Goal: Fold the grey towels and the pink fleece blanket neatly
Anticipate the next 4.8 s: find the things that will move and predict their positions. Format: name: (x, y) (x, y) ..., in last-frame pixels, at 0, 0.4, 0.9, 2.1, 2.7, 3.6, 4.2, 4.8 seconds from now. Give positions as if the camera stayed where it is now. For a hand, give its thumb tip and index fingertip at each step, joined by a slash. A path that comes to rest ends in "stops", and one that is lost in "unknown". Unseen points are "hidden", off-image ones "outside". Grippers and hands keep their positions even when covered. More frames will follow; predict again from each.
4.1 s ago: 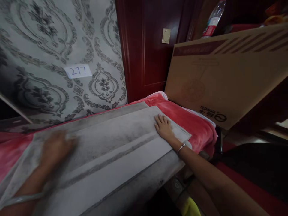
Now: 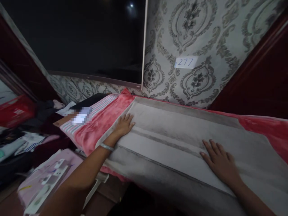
left hand: (133, 123)/(133, 116) (123, 122)/(121, 121) (121, 123)/(120, 126) (121, 123)/(120, 126) (145, 123)/(143, 117) (170, 127)/(170, 119) (146, 103)/(143, 101) (149, 103)/(142, 99)
right hand: (202, 153)/(203, 142) (170, 134)/(167, 127) (139, 119)/(136, 114) (142, 121)/(140, 115) (163, 136)/(158, 128) (191, 132)/(187, 123) (246, 133)/(247, 129) (249, 131)/(251, 129)

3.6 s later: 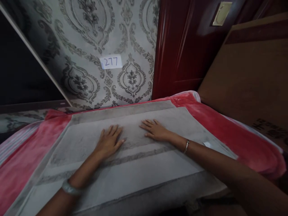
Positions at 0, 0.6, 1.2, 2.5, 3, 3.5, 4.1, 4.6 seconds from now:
light grey towel: (130, 151) (130, 151) (130, 151) (145, 150) (141, 149) (144, 150) (158, 143) hidden
left hand: (123, 141)/(121, 130) (89, 123)/(88, 121) (90, 123)/(81, 121) (41, 184)/(47, 181) (43, 184)/(40, 191) (50, 171)/(52, 166) (137, 158)/(139, 149) unknown
right hand: (143, 135)/(139, 126) (178, 113)/(178, 109) (178, 112)/(178, 109) unknown

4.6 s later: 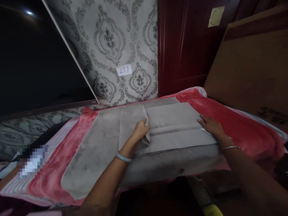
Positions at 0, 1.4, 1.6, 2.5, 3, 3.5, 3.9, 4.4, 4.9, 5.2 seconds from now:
right hand: (199, 119)/(199, 116) (158, 119)/(159, 120) (157, 118)/(158, 119) (159, 117)/(159, 117) (143, 125)/(140, 119) (143, 126)/(141, 120) (143, 125)/(140, 120) (144, 125)/(141, 123) (147, 113)/(147, 108) (148, 115)/(149, 110)

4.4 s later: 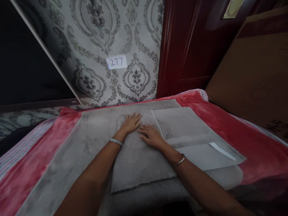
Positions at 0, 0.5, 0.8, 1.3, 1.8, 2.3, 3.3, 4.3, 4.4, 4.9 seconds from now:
light grey towel: (162, 143) (162, 143) (162, 143) (162, 143) (162, 143) (162, 143) (150, 146) (151, 145) (149, 145) (147, 144)
left hand: (140, 122)/(142, 116) (142, 123)/(142, 115) (142, 122)/(141, 115) (124, 128)/(123, 122) (122, 139)/(116, 129) (124, 142)/(119, 132) (108, 140)/(118, 132) (136, 127)/(127, 118) (131, 129)/(128, 117) (132, 121)/(130, 116)
right hand: (140, 135)/(136, 131) (144, 118)/(144, 112) (145, 121)/(146, 114) (144, 119)/(146, 113) (177, 134)/(172, 128) (244, 166)/(245, 164) (164, 130)/(160, 126) (142, 168)/(132, 164) (141, 170)/(132, 166) (137, 171)/(129, 169)

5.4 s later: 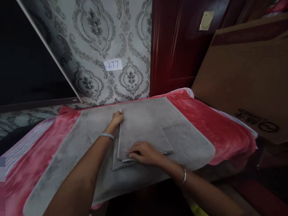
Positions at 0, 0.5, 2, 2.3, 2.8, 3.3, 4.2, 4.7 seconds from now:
light grey towel: (140, 133) (140, 133) (116, 160) (111, 164) (109, 163) (135, 139) stops
right hand: (129, 153)/(127, 153) (134, 156)/(128, 142) (163, 136)/(161, 129) (144, 125)/(141, 122) (132, 125)/(132, 124) (160, 127)/(160, 129) (145, 122)/(147, 117) (146, 120)/(148, 116)

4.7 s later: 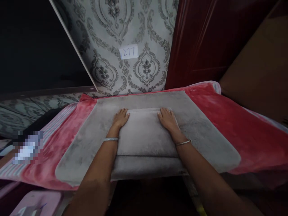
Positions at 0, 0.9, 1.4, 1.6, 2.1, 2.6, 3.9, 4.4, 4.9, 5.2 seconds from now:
light grey towel: (145, 132) (145, 132) (145, 132) (145, 132) (145, 132) (145, 132) (145, 131) (144, 130) (145, 128) (141, 89)
left hand: (129, 113)/(126, 110) (142, 135)/(138, 125) (123, 133)/(120, 126) (144, 134)/(142, 124) (173, 149)/(168, 133) (119, 142)/(115, 133) (122, 116)/(118, 111) (121, 115)/(117, 110) (119, 108)/(117, 108) (105, 94)/(103, 89)
right hand: (159, 113)/(160, 109) (161, 110)/(161, 107) (173, 104)/(169, 103) (187, 117)/(181, 109) (186, 130)/(180, 120) (187, 130)/(179, 120) (170, 113)/(175, 106) (168, 113)/(170, 109) (170, 103)/(171, 102) (183, 84)/(185, 76)

